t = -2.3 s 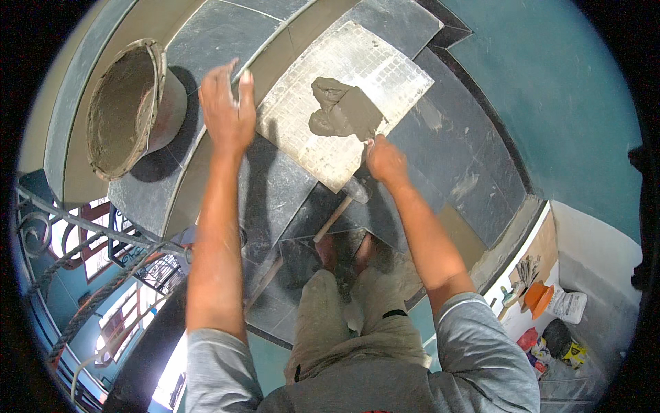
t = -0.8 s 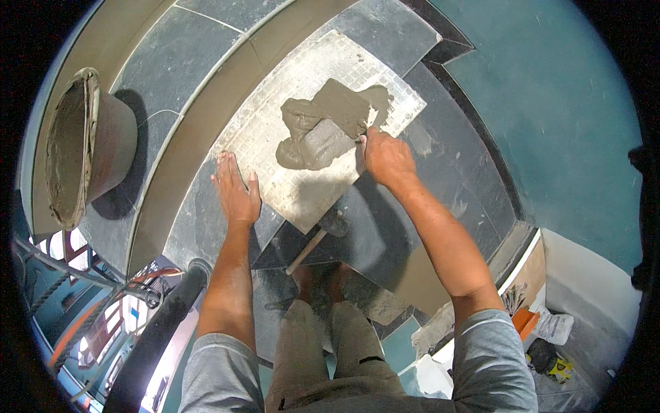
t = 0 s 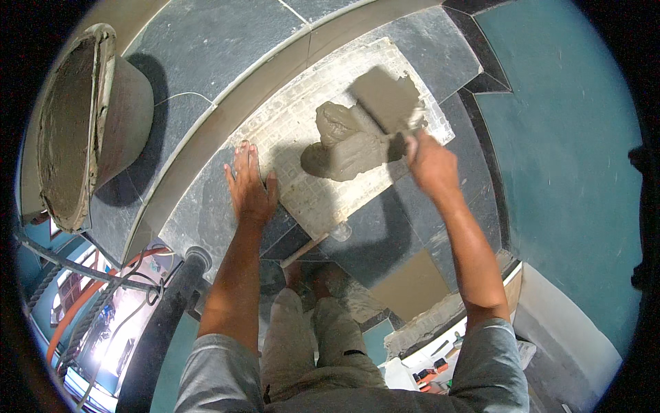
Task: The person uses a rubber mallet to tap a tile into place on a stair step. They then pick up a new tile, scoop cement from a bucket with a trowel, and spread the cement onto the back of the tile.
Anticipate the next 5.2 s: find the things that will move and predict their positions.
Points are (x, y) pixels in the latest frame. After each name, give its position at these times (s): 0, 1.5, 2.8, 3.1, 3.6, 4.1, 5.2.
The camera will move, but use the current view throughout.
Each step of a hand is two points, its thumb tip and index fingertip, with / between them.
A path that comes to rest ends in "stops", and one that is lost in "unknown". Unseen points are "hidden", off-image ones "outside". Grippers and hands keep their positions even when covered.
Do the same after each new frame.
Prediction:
square-bladed trowel with wooden handle: (393, 106) (431, 110) (439, 159) (414, 145) (390, 156) (449, 172) (386, 188)
right hand: (410, 140)/(419, 142) (441, 135)/(441, 146) (435, 179)/(437, 185) (399, 181)/(406, 180) (368, 186)/(379, 180) (431, 185)/(433, 189) (407, 201)/(408, 206)

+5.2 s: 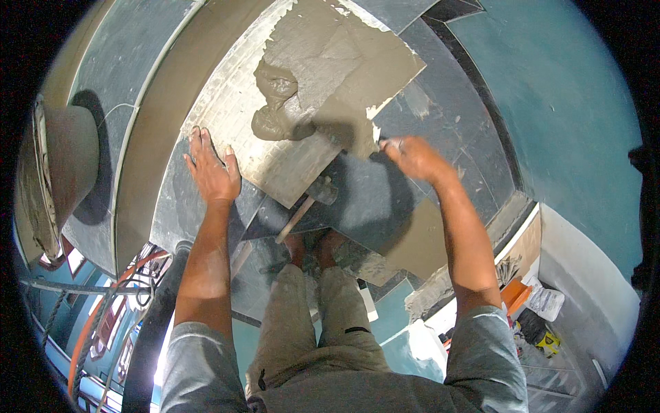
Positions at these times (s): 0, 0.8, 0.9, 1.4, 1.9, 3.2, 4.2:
square-bladed trowel with wooden handle: (358, 136) (342, 183) (341, 189) (324, 170) (328, 212) (304, 131) (391, 138)
right hand: (384, 146)/(390, 152) (353, 205)/(363, 210) (357, 212)/(366, 215) (350, 172)/(356, 169) (350, 225)/(359, 220) (311, 184)/(326, 182) (382, 162)/(382, 171)

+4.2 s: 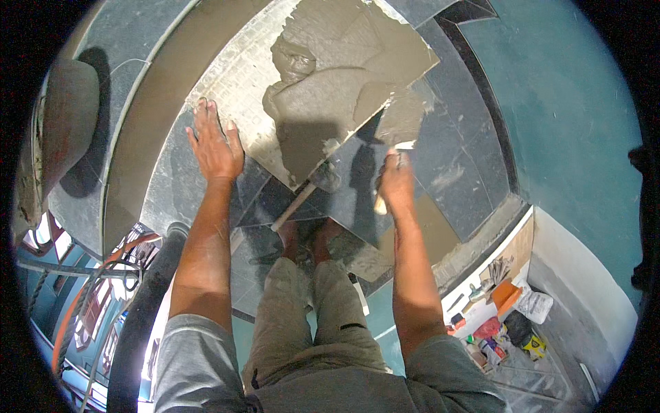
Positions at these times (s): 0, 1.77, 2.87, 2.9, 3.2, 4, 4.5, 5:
square-bladed trowel with wooden handle: (399, 128) (285, 160) (264, 128) (260, 129) (278, 157) (324, 39) (316, 30) (336, 17)
left hand: (230, 123)/(210, 100) (214, 128)/(204, 104) (211, 134)/(200, 110) (211, 134)/(199, 110) (213, 130)/(200, 106) (216, 133)/(202, 107) stops
right hand: (389, 151)/(388, 161) (291, 190)/(294, 198) (278, 154)/(287, 165) (271, 153)/(283, 163) (295, 173)/(312, 173) (348, 62)/(362, 56) (332, 56)/(350, 55) (345, 38)/(359, 42)

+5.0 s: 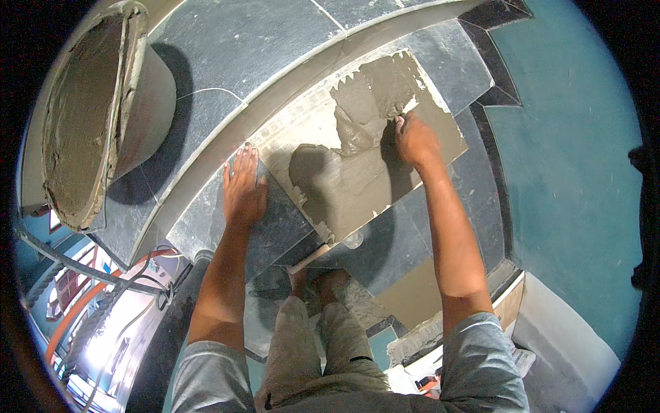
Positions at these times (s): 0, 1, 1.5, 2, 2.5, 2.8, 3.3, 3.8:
square-bladed trowel with wooden handle: (394, 95) (441, 108) (443, 143) (405, 94) (387, 93) (361, 110) (378, 154) (318, 154)
right hand: (399, 118)/(407, 122) (450, 127)/(452, 131) (440, 159)/(435, 171) (414, 112)/(415, 130) (401, 110)/(406, 121) (383, 128)/(390, 138) (388, 173)/(383, 191) (331, 177)/(341, 186)

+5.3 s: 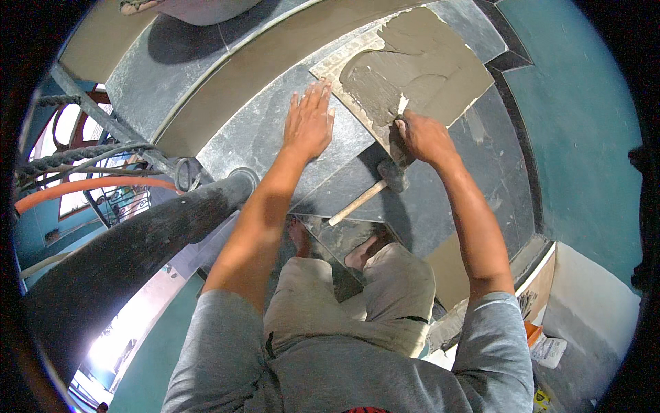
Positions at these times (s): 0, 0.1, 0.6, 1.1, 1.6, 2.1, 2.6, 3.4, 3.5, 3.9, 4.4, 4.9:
square-bladed trowel with wooden handle: (386, 97) (388, 95) (401, 105) (392, 91) (360, 79) (361, 76) (385, 64) (407, 66) (377, 76) (367, 68) (360, 81) (392, 59)
right hand: (399, 124)/(407, 122) (402, 121)/(410, 120) (418, 136)/(429, 134) (416, 119)/(420, 116) (378, 103)/(392, 104) (383, 97)/(388, 98) (407, 88)/(407, 86) (420, 83)/(430, 91) (400, 90)/(410, 97) (382, 84)/(395, 90) (373, 106)/(387, 110) (407, 85)/(409, 88)

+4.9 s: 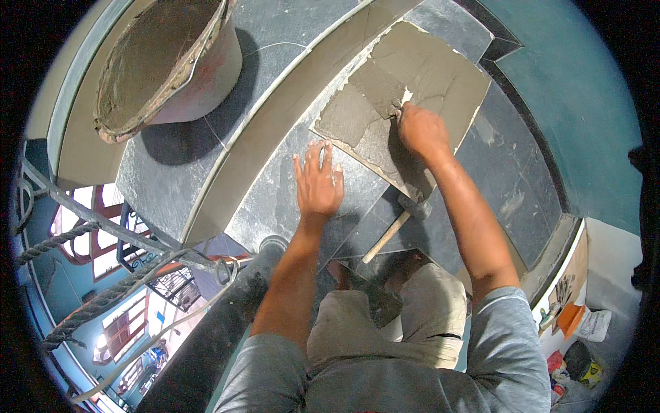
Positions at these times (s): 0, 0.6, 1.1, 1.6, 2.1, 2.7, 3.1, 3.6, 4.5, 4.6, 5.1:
square-bladed trowel with wooden handle: (386, 92) (412, 68) (386, 80) (377, 95) (434, 54) (416, 79) (442, 42) (445, 56) (478, 89) (472, 87) (471, 82)
right hand: (407, 116)/(410, 118) (426, 89)/(429, 91) (403, 100)/(409, 103) (394, 116)/(406, 119) (441, 69)/(445, 74) (434, 104)/(437, 107) (455, 65)/(456, 68) (456, 81)/(456, 80) (485, 105)/(485, 115) (477, 101)/(479, 112) (483, 97)/(483, 110)

